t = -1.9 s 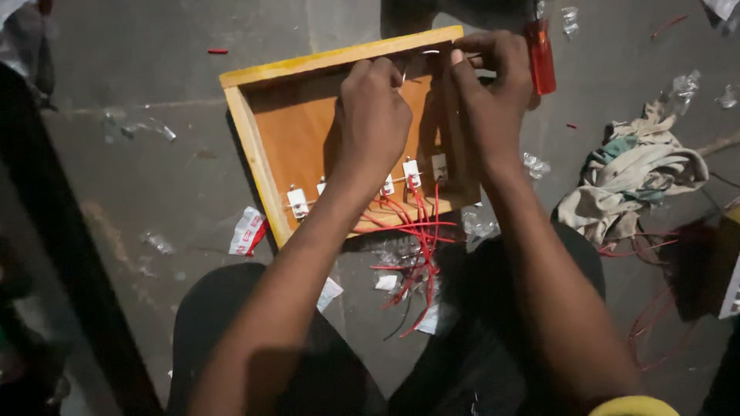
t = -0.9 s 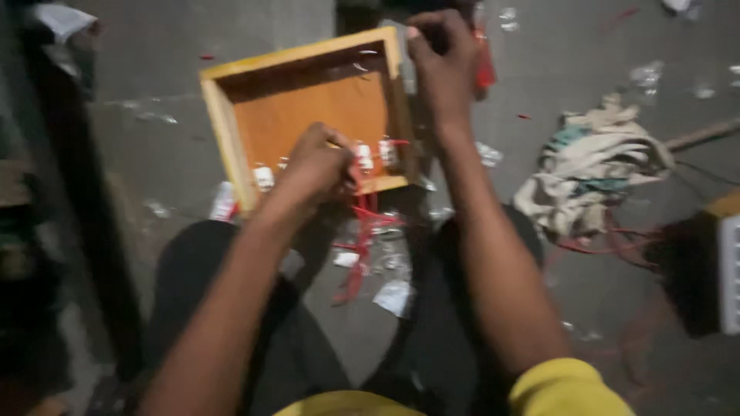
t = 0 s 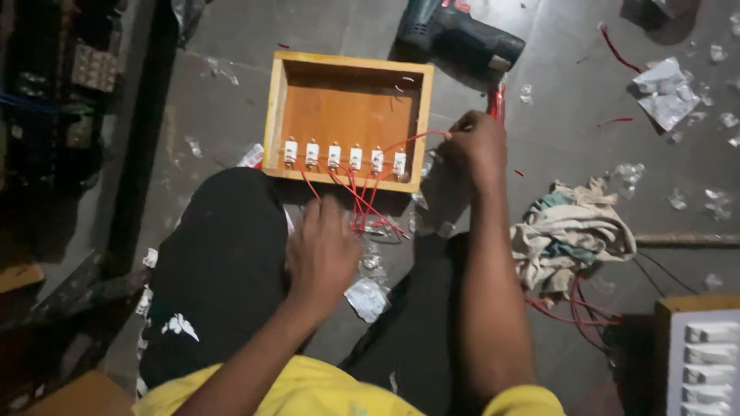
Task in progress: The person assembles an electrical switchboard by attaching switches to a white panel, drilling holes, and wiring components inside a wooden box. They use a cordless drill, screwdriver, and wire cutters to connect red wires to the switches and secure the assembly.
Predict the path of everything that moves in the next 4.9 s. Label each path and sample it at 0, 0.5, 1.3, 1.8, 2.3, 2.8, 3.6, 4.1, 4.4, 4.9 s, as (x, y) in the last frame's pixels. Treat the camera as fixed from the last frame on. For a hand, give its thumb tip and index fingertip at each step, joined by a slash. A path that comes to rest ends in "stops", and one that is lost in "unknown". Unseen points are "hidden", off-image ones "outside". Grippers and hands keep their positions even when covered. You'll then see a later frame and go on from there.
blue-handled wire cutters: hidden (696, 87) (559, 121) (566, 124) (438, 99) (446, 98) (437, 106) (434, 94) (443, 99) (451, 94)
red wire: (356, 202) (368, 176) (381, 95) (390, 89) (424, 82) (442, 101) (433, 101) (436, 90) (439, 95) (444, 99)
red wire: (416, 138) (408, 125) (397, 133) stops
white paper wrapper: (666, 94) (666, 94) (533, 130) (530, 131) (517, 138) stops
left hand: (349, 222)/(340, 211) (372, 164)/(363, 159) (384, 97)/(385, 85) (385, 88)/(388, 89) (417, 84)/(421, 87) (430, 103)/(439, 97) (446, 99)/(421, 103) (427, 91)/(431, 87) (432, 94)/(437, 93) (431, 92)/(444, 97)
right hand: (445, 135)/(453, 131) (428, 120)/(438, 120) (543, 144)/(574, 146) (550, 129)/(583, 128) (432, 118)/(444, 110) (436, 115)/(449, 113) (432, 127)/(438, 117) (430, 119)/(442, 105) (432, 118)/(440, 115) (436, 113)/(447, 110)

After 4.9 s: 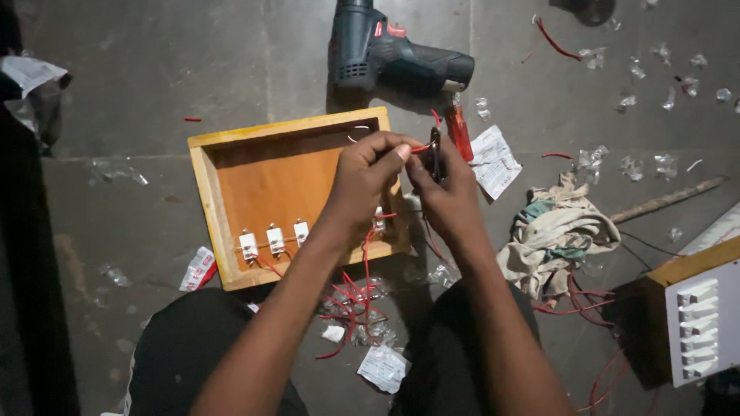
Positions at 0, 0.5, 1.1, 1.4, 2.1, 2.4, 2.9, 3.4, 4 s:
blue-handled wire cutters: (435, 156) (421, 164) (415, 171) (404, 174) (410, 146) (394, 136) (421, 117) (413, 110) (413, 114)
red wire: (416, 149) (402, 135) (400, 152) (385, 162) (339, 154) (342, 137) stops
left hand: (404, 149)/(417, 149) (393, 141)/(404, 138) (398, 153)/(395, 155) (406, 172)/(377, 168) (339, 155)/(346, 135) (343, 144)/(346, 132) (346, 136)/(343, 137) stops
right hand: (410, 164)/(419, 156) (416, 175)/(421, 150) (408, 182)/(408, 152) (404, 190)/(404, 164) (407, 170)/(417, 128) (395, 160)/(400, 138) (389, 161)/(384, 110) (390, 151)/(376, 108) (389, 146)/(374, 108)

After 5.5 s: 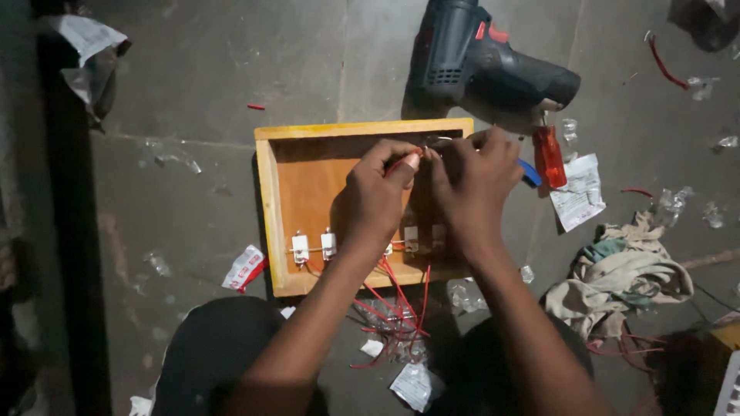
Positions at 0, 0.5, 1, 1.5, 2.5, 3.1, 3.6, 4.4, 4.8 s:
red wire: (412, 156) (418, 161) (414, 160) (427, 149) (427, 148) (423, 153) stops
left hand: (412, 161)/(414, 159) (408, 168)/(417, 156) (406, 158)/(419, 139) (408, 154)/(420, 138) (409, 149)/(424, 140) (404, 153)/(421, 148) (402, 152)/(419, 139) stops
right hand: (428, 154)/(442, 145) (436, 167)/(437, 150) (431, 146)/(465, 122) (447, 141)/(466, 128) (427, 157)/(438, 140) (434, 140)/(430, 144) (419, 174)/(428, 155) (418, 166)/(432, 157) (419, 156)/(434, 148)

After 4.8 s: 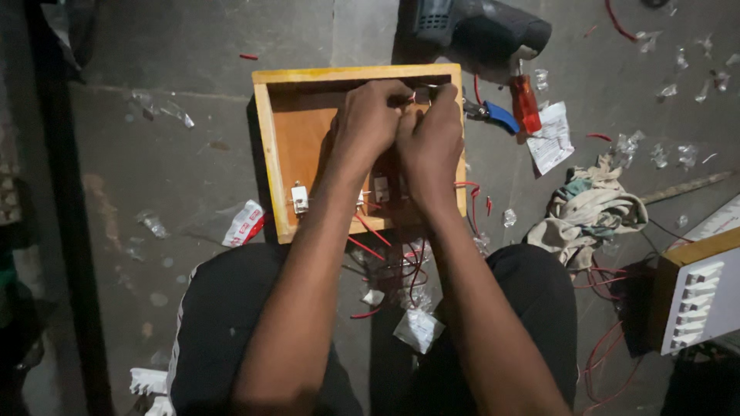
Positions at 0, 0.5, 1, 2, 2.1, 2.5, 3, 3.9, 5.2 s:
right hand: (412, 102)/(425, 95) (417, 100)/(412, 105) (410, 119)/(419, 103) (414, 105)/(420, 110) (416, 98)/(417, 103) (403, 126)/(423, 109) (408, 118)/(423, 105) (405, 121)/(424, 110) (412, 117)/(419, 108)

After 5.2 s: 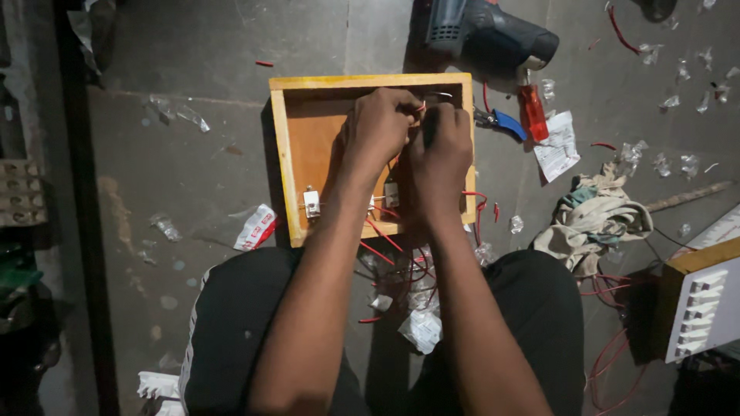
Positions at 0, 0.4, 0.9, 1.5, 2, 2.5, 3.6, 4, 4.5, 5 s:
left hand: (411, 112)/(420, 104) (411, 114)/(418, 104) (408, 112)/(417, 104) (408, 113)/(418, 103) (409, 115)/(417, 105) (410, 114)/(418, 100) (410, 115)/(416, 101) (407, 114)/(415, 104) (428, 121)/(422, 104) (419, 110)/(418, 105)
right hand: (424, 123)/(431, 115) (428, 113)/(431, 115) (438, 115)/(434, 112) (436, 102)/(422, 113) (433, 108)/(428, 114) (424, 121)/(434, 111) (435, 109)/(439, 108) (435, 91)/(422, 109) (546, 94)/(530, 107) (557, 93)/(539, 109)

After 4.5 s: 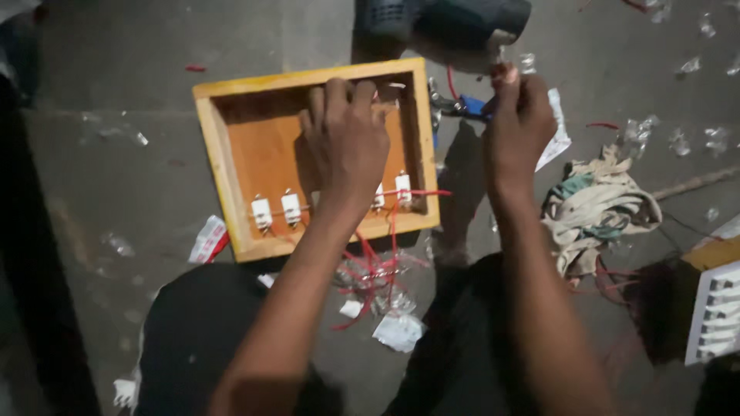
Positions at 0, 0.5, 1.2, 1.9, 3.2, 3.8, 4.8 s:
red wire: (377, 104) (370, 101) (362, 119) (368, 108) (341, 172) stops
left hand: (379, 117)/(369, 100) (368, 105)/(366, 100) (361, 114)/(356, 112) (365, 105)/(361, 104) (403, 263)/(366, 247) (317, 280)/(313, 274) (323, 401)/(313, 372)
right hand: (510, 75)/(497, 91) (525, 73)/(509, 92) (457, 83)/(461, 91) (538, 66)/(526, 92) (583, 327)/(556, 321) (541, 287)/(534, 283) (395, 350)/(401, 329)

